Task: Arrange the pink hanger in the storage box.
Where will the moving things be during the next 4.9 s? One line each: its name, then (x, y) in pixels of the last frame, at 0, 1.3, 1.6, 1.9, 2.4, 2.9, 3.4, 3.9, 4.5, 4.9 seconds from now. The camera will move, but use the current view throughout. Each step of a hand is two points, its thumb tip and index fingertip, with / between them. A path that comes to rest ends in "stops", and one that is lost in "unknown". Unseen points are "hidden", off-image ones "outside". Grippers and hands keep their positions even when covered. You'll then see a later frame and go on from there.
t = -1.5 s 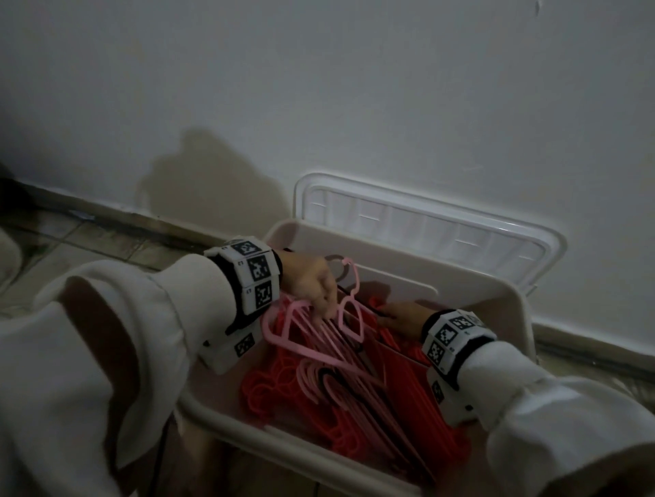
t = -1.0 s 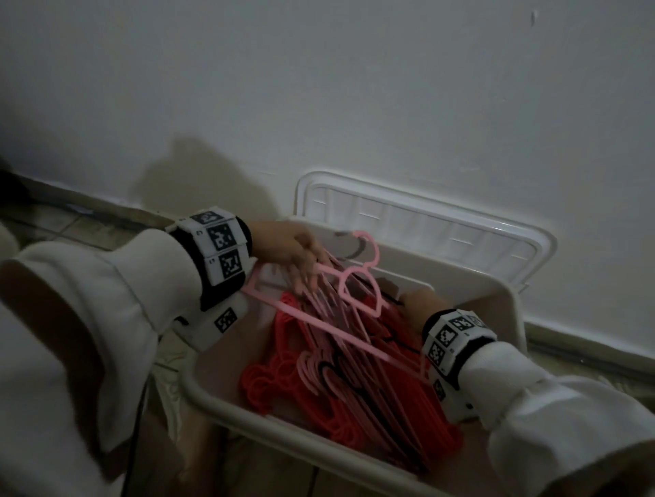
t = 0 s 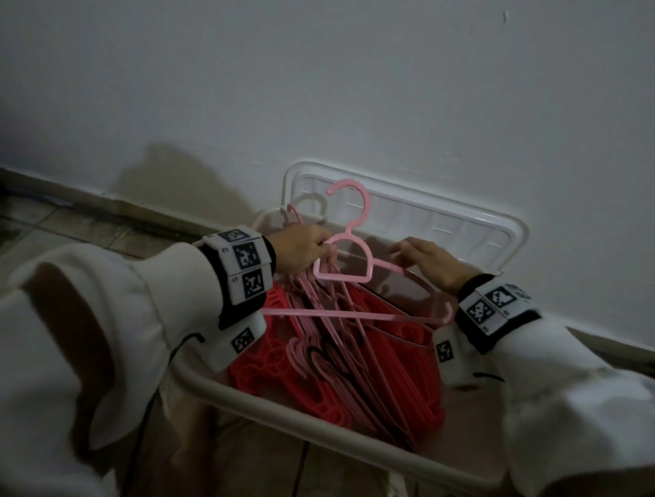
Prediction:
pink plastic hanger: (341, 285) (322, 198) (346, 203) (353, 249) (364, 298) (346, 290) (358, 264) (359, 274) (309, 248) (315, 239)
pink plastic hanger: (374, 313) (386, 258) (427, 291) (439, 346) (406, 364) (397, 325) (409, 290) (376, 286) (311, 248) (317, 240)
black plastic hanger: (379, 302) (379, 302) (379, 302) (379, 302) (379, 302) (379, 302) (379, 302) (379, 302) (361, 305) (367, 288)
left hand: (334, 245)/(332, 261) (293, 163)/(305, 176) (322, 165)/(333, 179) (342, 219)/(346, 234) (353, 352)/(357, 317) (344, 307)/(341, 299) (349, 257)/(337, 277) (361, 235)/(365, 262) (296, 202)/(294, 223) (303, 193)/(303, 216)
right hand: (398, 246)/(392, 258) (421, 247)/(418, 255) (470, 279)/(473, 297) (469, 327)/(474, 331) (427, 333)/(445, 337) (422, 319)/(421, 332) (437, 257)/(428, 265) (394, 247)/(389, 251) (395, 319)/(396, 299) (399, 283)/(388, 268)

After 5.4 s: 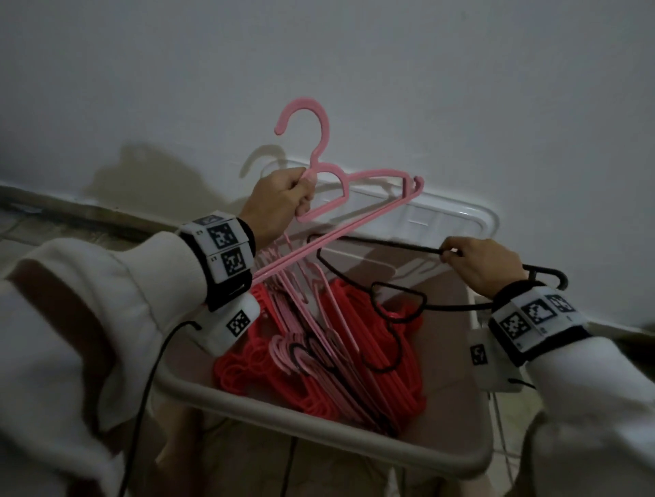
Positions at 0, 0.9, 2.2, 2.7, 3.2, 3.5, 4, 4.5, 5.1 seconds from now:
pink plastic hanger: (325, 213) (377, 293) (332, 374) (321, 364) (318, 358) (319, 347) (307, 297) (301, 278) (310, 295)
pink plastic hanger: (327, 215) (380, 298) (332, 376) (321, 366) (318, 360) (319, 349) (309, 299) hidden hidden
black plastic hanger: (401, 282) (453, 340) (333, 371) (320, 363) (325, 363) (332, 352) (320, 299) (310, 282) (319, 300)
pink plastic hanger: (348, 318) (348, 318) (348, 318) (350, 292) (401, 264) (448, 215) (455, 199) (360, 285) (325, 311)
left hand: (312, 172)/(309, 198) (386, 319)/(370, 302) (325, 337)/(315, 345) (316, 345)/(310, 352) (323, 322)/(322, 318) (321, 309)/(325, 302) (297, 268)/(298, 278) (284, 256)/(290, 269) (320, 271)/(320, 282)
right hand: (446, 253)/(440, 257) (469, 340)/(469, 351) (363, 280)/(355, 270) (351, 258)/(350, 261) (451, 194)/(453, 202) (532, 166)/(530, 171) (556, 192)/(557, 196) (441, 245)/(441, 248) (367, 264)/(384, 261)

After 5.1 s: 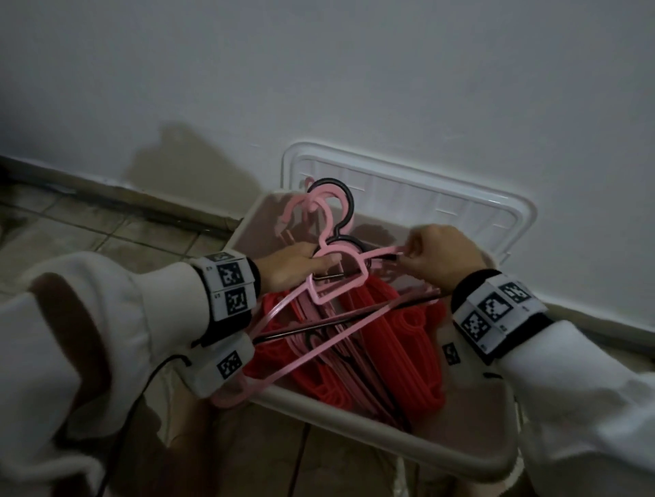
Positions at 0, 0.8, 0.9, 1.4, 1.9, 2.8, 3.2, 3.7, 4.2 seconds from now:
pink plastic hanger: (327, 282) (349, 291) (345, 294) (340, 293) (326, 294) (317, 266) (311, 236) (303, 229) (310, 226)
black plastic hanger: (338, 285) (358, 298) (357, 296) (360, 292) (355, 294) (324, 271) (315, 240) (307, 233) (316, 228)
pink plastic hanger: (343, 297) (363, 301) (362, 302) (386, 312) (383, 311) (321, 263) (313, 234) (303, 227) (311, 223)
pink plastic hanger: (319, 247) (319, 247) (319, 247) (319, 247) (319, 247) (319, 247) (319, 247) (329, 253) (376, 280)
left hand: (339, 257)/(338, 270) (362, 237)/(360, 252) (351, 237)/(357, 257) (335, 255)/(333, 280) (325, 262)/(316, 261) (311, 230)/(313, 232) (296, 200)/(300, 210) (285, 195)/(285, 208) (292, 188)/(292, 207)
right hand: (389, 252)/(407, 250) (371, 265)/(366, 256) (373, 264)/(365, 256) (385, 263)/(373, 246) (383, 275)/(369, 258) (383, 317)/(390, 306) (355, 287)/(361, 271) (347, 239)/(342, 245) (402, 239)/(394, 249)

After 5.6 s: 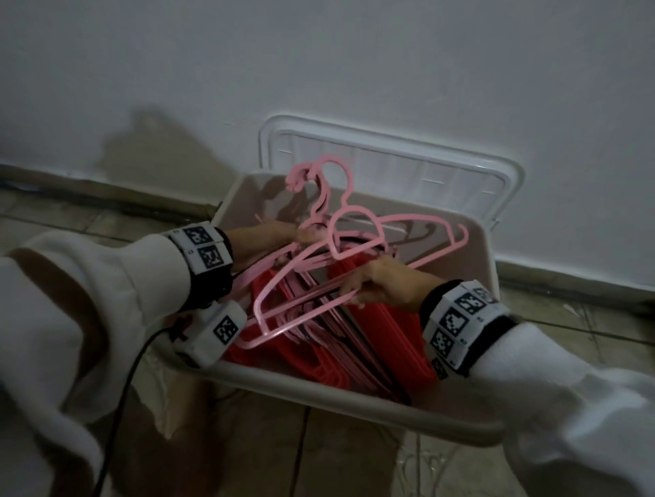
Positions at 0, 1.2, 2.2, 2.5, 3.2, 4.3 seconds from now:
pink plastic hanger: (322, 264) (308, 226) (300, 229) (303, 256) (302, 255) (327, 259)
black plastic hanger: (333, 266) (310, 221) (301, 226) (304, 253) (304, 252) (327, 254)
pink plastic hanger: (360, 261) (311, 226) (302, 231) (304, 257) (304, 257) hidden
pair of pink hangers: hidden (321, 297) (384, 286) (394, 291) (438, 229) (338, 262)
left hand: (332, 242)/(326, 248) (274, 214)/(280, 197) (267, 219)/(271, 205) (282, 240)/(284, 231) (280, 241)/(284, 232) (303, 266)/(313, 252)
right hand: (347, 297)/(338, 293) (316, 292)/(317, 268) (392, 273)/(389, 274) (397, 264)/(395, 269) (447, 185)/(449, 187) (358, 265)/(349, 263)

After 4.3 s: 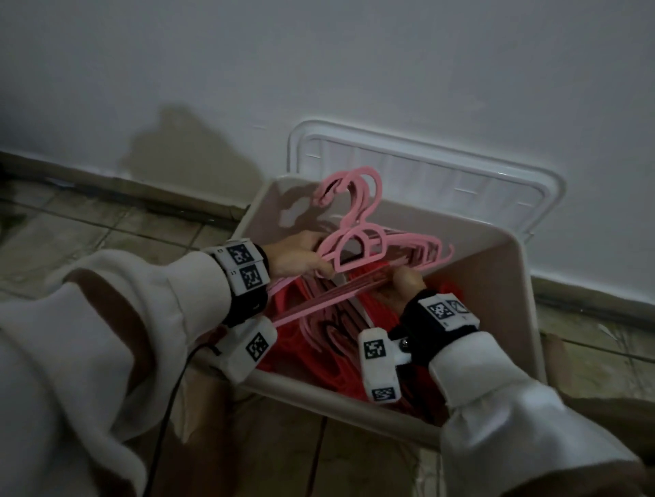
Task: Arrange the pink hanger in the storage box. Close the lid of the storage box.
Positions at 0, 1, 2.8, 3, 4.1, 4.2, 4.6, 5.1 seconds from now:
pink plastic hanger: (353, 266) (387, 274) (362, 309) (363, 312) (360, 334) stops
black plastic hanger: (353, 261) (381, 268) (367, 310) (368, 313) (366, 338) (367, 339) stops
pair of pink hangers: (363, 270) (398, 275) (357, 314) (358, 317) hidden hidden hidden hidden
left hand: (329, 273)/(339, 259) (397, 264)/(403, 231) unknown
right hand: (383, 274)/(374, 272) (402, 242)/(401, 235) (363, 295)/(366, 277) (361, 307)/(359, 287) (374, 330)/(371, 327) (374, 330)/(370, 327) (379, 330)/(375, 322) (380, 324)/(377, 318)

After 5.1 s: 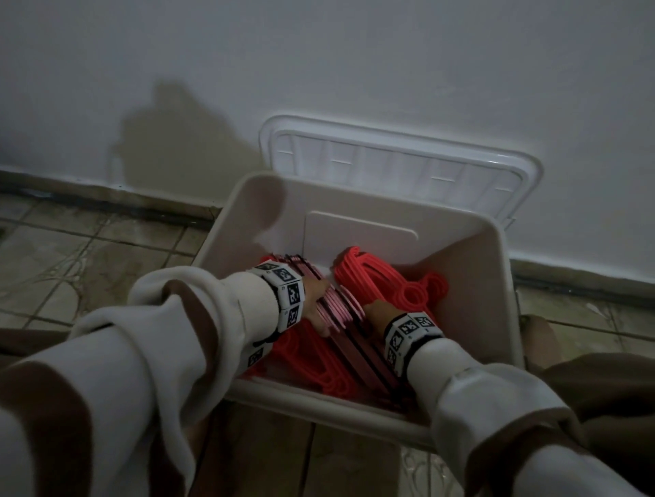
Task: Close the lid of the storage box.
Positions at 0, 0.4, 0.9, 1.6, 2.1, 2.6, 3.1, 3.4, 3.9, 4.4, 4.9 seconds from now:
black plastic hanger: (353, 338) (348, 321) (348, 321) (348, 321) (348, 321) (348, 321) hidden hidden hidden hidden hidden
white storage box lid: (397, 174) (397, 174) (384, 166) (396, 149) (411, 120) (353, 262) (340, 327) (339, 314) (351, 302) (354, 296) (351, 292)
left hand: (331, 332)/(326, 281) (319, 245)/(319, 223) (290, 134)/(287, 104) (301, 110)/(295, 76) (258, 43)/(250, 11) (179, 252)/(180, 239) (177, 391)/(196, 338) (210, 292)/(212, 273) (210, 257)/(206, 231) (209, 265)/(199, 252) (215, 262)/(204, 245)
right hand: (366, 319)/(364, 312) (400, 262)/(394, 257) (482, 177)/(484, 138) (488, 123)/(504, 105) (559, 73)/(591, 54) (502, 311)/(516, 288) (430, 429)/(435, 397) (426, 350)/(452, 344) (501, 301)/(516, 277) (503, 289)/(515, 282) (498, 288)/(526, 281)

